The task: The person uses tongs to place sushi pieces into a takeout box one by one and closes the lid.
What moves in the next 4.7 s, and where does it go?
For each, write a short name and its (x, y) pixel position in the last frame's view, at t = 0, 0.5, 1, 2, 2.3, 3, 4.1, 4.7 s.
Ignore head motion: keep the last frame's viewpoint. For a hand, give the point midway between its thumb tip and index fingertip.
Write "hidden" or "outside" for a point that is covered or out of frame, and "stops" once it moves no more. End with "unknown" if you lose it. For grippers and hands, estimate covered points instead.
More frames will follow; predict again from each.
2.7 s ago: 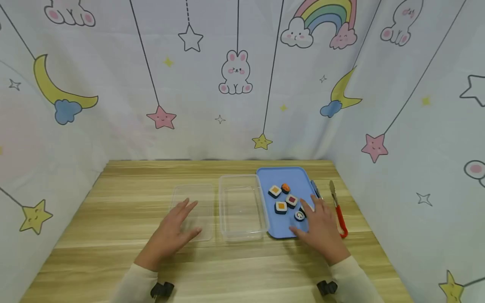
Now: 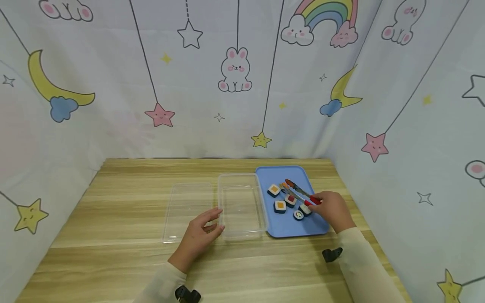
metal tongs with red handles: (307, 198) (306, 197) (307, 194) (262, 192) (254, 193) (250, 194) (300, 200) (299, 201)
sushi piece with orange roe topping: (286, 186) (285, 186) (284, 180) (237, 184) (229, 189) (226, 193) stops
right hand: (305, 201) (305, 201) (305, 197) (262, 196) (253, 197) (249, 197) (299, 202) (297, 203)

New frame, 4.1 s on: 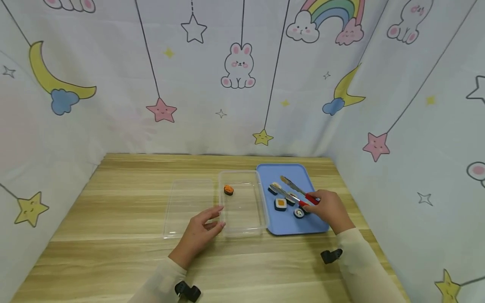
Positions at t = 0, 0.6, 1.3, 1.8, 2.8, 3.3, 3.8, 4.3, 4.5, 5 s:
metal tongs with red handles: (302, 198) (300, 198) (300, 194) (299, 185) (265, 192) (262, 191) (262, 187) (293, 186) (307, 194) (318, 208)
square sushi piece with orange center: (274, 189) (274, 188) (276, 183) (271, 171) (240, 188) stops
right hand: (300, 200) (298, 201) (299, 197) (297, 189) (265, 196) (262, 195) (263, 192) (292, 189) (306, 196) (317, 210)

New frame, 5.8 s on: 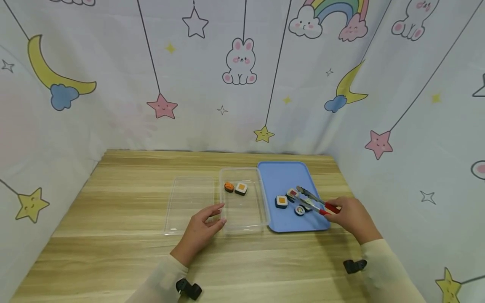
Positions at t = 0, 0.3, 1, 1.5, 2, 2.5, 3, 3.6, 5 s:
metal tongs with red handles: (321, 207) (320, 208) (319, 200) (303, 190) (273, 190) (259, 199) (256, 200) (283, 188) (308, 210)
square sushi piece with red center: (292, 195) (293, 195) (291, 185) (272, 175) (242, 182) (230, 197) stops
right hand: (318, 209) (318, 211) (319, 203) (302, 193) (273, 194) (260, 202) (258, 204) (283, 191) (307, 212)

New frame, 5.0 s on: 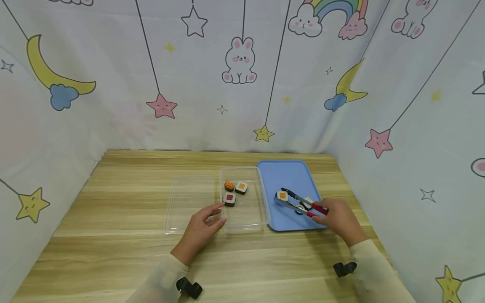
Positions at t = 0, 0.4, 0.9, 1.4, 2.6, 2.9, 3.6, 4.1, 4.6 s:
metal tongs with red handles: (308, 209) (307, 198) (285, 193) (269, 195) (299, 186) (323, 202) (334, 218) (333, 215) (321, 201)
square sushi piece with orange center: (281, 197) (280, 186) (257, 183) (243, 196) stops
square sushi piece with pale center: (307, 203) (307, 203) (307, 203) (307, 203) (307, 203) (307, 203) (309, 202) (307, 199) (293, 186)
right hand: (307, 211) (307, 201) (285, 196) (269, 197) (299, 189) (321, 204) (331, 221) (331, 217) (319, 204)

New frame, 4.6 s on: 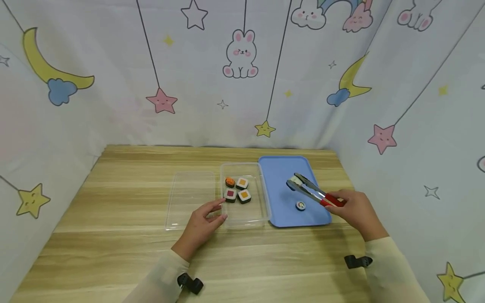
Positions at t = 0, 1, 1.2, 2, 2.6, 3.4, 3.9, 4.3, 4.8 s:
metal tongs with red handles: (322, 198) (259, 202) (259, 203) (272, 196) (327, 216) (326, 214) (295, 202) (277, 200) (272, 200)
square sushi piece with pale center: (294, 183) (231, 202) (232, 205) (233, 209) stops
small round sushi roll: (301, 205) (301, 205) (301, 205) (301, 205) (301, 205) (297, 198) (261, 193) (248, 201) (246, 207)
right hand: (321, 200) (260, 204) (260, 205) (273, 199) (326, 217) (326, 217) (295, 204) (278, 202) (273, 202)

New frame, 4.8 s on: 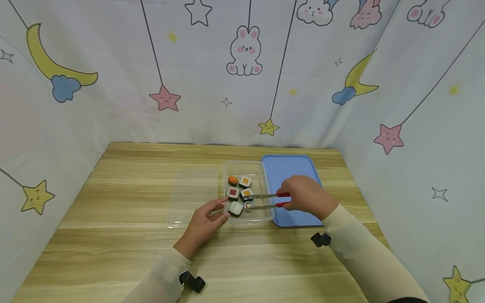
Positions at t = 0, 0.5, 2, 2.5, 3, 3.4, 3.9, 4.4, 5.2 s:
metal tongs with red handles: (275, 200) (309, 182) (339, 199) stops
clear plastic lid: (193, 197) (193, 197) (193, 197) (193, 197) (194, 197) (193, 197) (189, 189) (204, 183) (226, 176)
left hand: (225, 206) (225, 206) (191, 191) (184, 192) (183, 192) (181, 191) (172, 184) (189, 181) (201, 172)
right hand: (276, 202) (306, 185) (269, 184) (197, 195) (195, 199) (196, 197) (199, 185) (221, 178) (244, 172)

